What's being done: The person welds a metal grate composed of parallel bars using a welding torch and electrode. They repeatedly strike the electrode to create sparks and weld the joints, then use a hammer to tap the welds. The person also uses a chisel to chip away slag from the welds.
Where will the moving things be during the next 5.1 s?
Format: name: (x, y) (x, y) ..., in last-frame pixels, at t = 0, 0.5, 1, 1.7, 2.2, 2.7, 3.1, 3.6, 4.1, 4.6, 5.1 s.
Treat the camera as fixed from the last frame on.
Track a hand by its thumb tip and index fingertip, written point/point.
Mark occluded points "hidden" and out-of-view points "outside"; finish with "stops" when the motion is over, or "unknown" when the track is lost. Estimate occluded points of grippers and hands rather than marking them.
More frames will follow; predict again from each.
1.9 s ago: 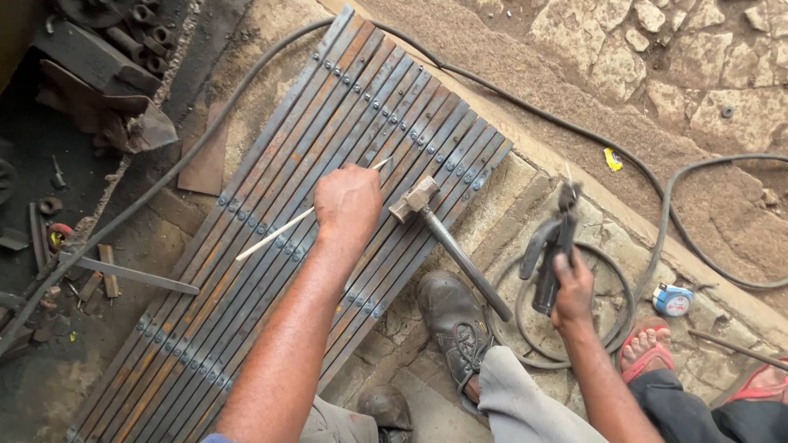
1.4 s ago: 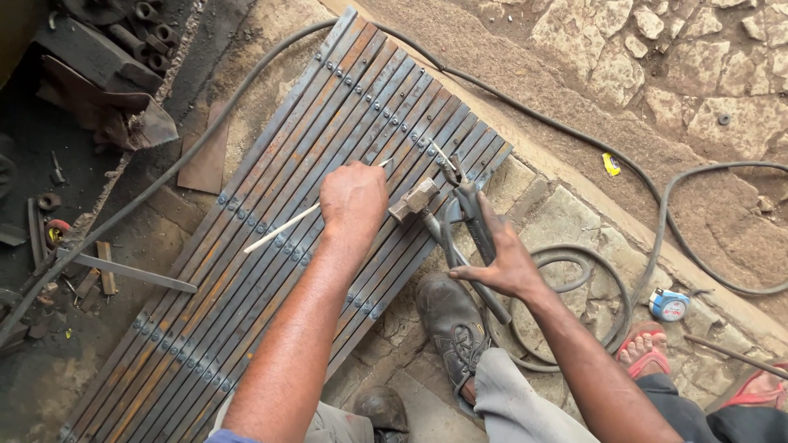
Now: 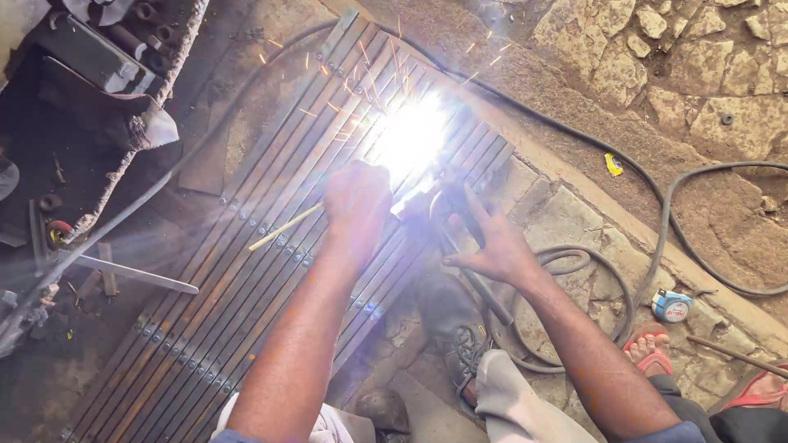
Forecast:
black welding electrode holder: (463, 209) (465, 206) (535, 277) (535, 277) (535, 277) (535, 277) (535, 277) (535, 277) (535, 277) (535, 277) (566, 262)
metal-handled hammer: (451, 249) (451, 249) (451, 238) (456, 174) (487, 168) (470, 173) (668, 188) (584, 166) (519, 160) (455, 233) (453, 249)
thin white welding rod: (320, 204) (321, 206) (325, 205) (334, 197) (340, 200) (339, 204) (334, 205) (309, 212) (312, 213) (308, 212) (307, 202)
left hand: (373, 183)/(374, 188) (374, 182)/(372, 189) (377, 176)/(373, 185) (380, 176)/(381, 182) (383, 176)/(384, 184) (381, 176)/(383, 184) (379, 177)/(376, 189) (360, 181)/(361, 190) (362, 182)/(362, 192) (360, 185)/(359, 194) (361, 181)/(363, 187)
right hand: (447, 264)/(468, 181) (445, 263)/(472, 181) (466, 270)/(479, 249) (482, 189)/(487, 201) (482, 194)/(476, 195) (478, 196)/(481, 179) (523, 202)/(513, 194) (515, 193)/(499, 199) (512, 205)/(499, 217) (473, 245)/(471, 276) (526, 281)/(552, 259)

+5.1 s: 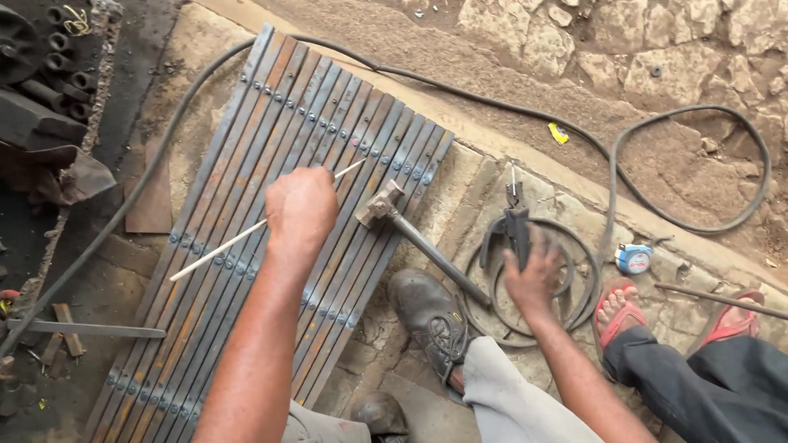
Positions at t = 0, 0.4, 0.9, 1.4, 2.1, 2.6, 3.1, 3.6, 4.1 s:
black welding electrode holder: (518, 234) (527, 241) (492, 226) (489, 223) (483, 225) (538, 249) stops
metal-handled hammer: (421, 242) (421, 242) (421, 242) (421, 242) (421, 242) (419, 237) (696, 192) (705, 172) (684, 166)
thin white welding rod: (267, 220) (284, 228) (286, 228) (287, 225) (288, 224) (291, 225) (302, 218) stops
left hand: (318, 190)/(321, 195) (331, 195)/(336, 199) (336, 198)/(336, 206) (343, 198)/(341, 205) (344, 192)/(344, 200) (343, 195)/(343, 202) (348, 191)/(348, 200) (350, 191)/(349, 199) (355, 190)/(354, 199)
right hand: (500, 257)/(521, 232) (510, 262)/(525, 222) (454, 286)/(480, 213) (454, 280)/(478, 205) (457, 280)/(481, 208) (432, 258)/(447, 231) (513, 225)/(505, 219) (592, 204)/(568, 191) (569, 197)/(552, 193)

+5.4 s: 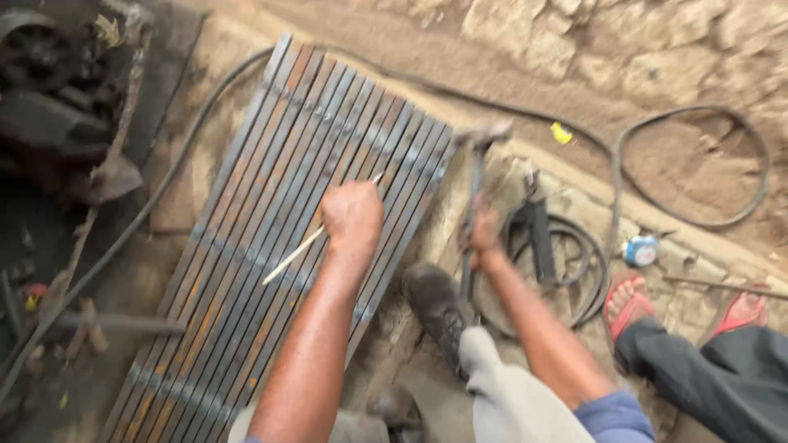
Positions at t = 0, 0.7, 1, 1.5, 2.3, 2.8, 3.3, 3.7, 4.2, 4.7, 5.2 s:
black welding electrode holder: (539, 230) (539, 230) (539, 230) (539, 230) (539, 230) (539, 230) (539, 230) (526, 224) (483, 204) (444, 193) (443, 191)
metal-handled hammer: (477, 197) (555, 115) (475, 197) (491, 192) (526, 141) (471, 184) (476, 247) (481, 258) stops
thin white welding rod: (323, 229) (320, 223) (319, 235) (325, 231) (320, 225) (324, 230) (306, 229) (307, 246) (309, 235) (342, 209) (346, 209)
left hand: (362, 185)/(361, 195) (362, 190)/(363, 199) (365, 188)/(364, 197) (360, 191)/(361, 199) (358, 191)/(359, 200) (361, 198)/(361, 205) (346, 199)/(346, 207) (347, 211)/(348, 216) (332, 204)/(340, 200) (334, 210)/(347, 191) (338, 216)/(350, 197)
right hand: (465, 195)/(469, 205) (523, 180)/(518, 180) (486, 207)/(494, 204) (485, 198)/(487, 211) (510, 183)/(505, 203) (477, 204)/(481, 214) (483, 251)/(475, 274) (534, 247)/(553, 226) (496, 258)/(512, 193) (438, 263)/(455, 185) (440, 259)/(458, 181)

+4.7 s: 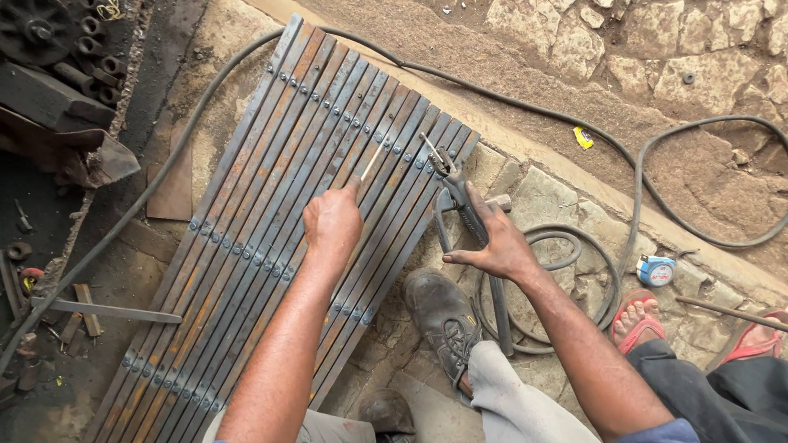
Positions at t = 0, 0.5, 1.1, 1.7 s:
black welding electrode holder: (465, 207) (465, 204) (545, 257) (474, 235)
thin white welding rod: (351, 203) (355, 203) (373, 219) (373, 219)
left hand: (342, 200)/(357, 181) (346, 207)/(360, 187) (368, 211)/(359, 183) (377, 277)/(362, 240)
right hand: (444, 264)/(469, 185) (447, 260)/(473, 181) (506, 298)/(563, 251) (449, 303)/(471, 230)

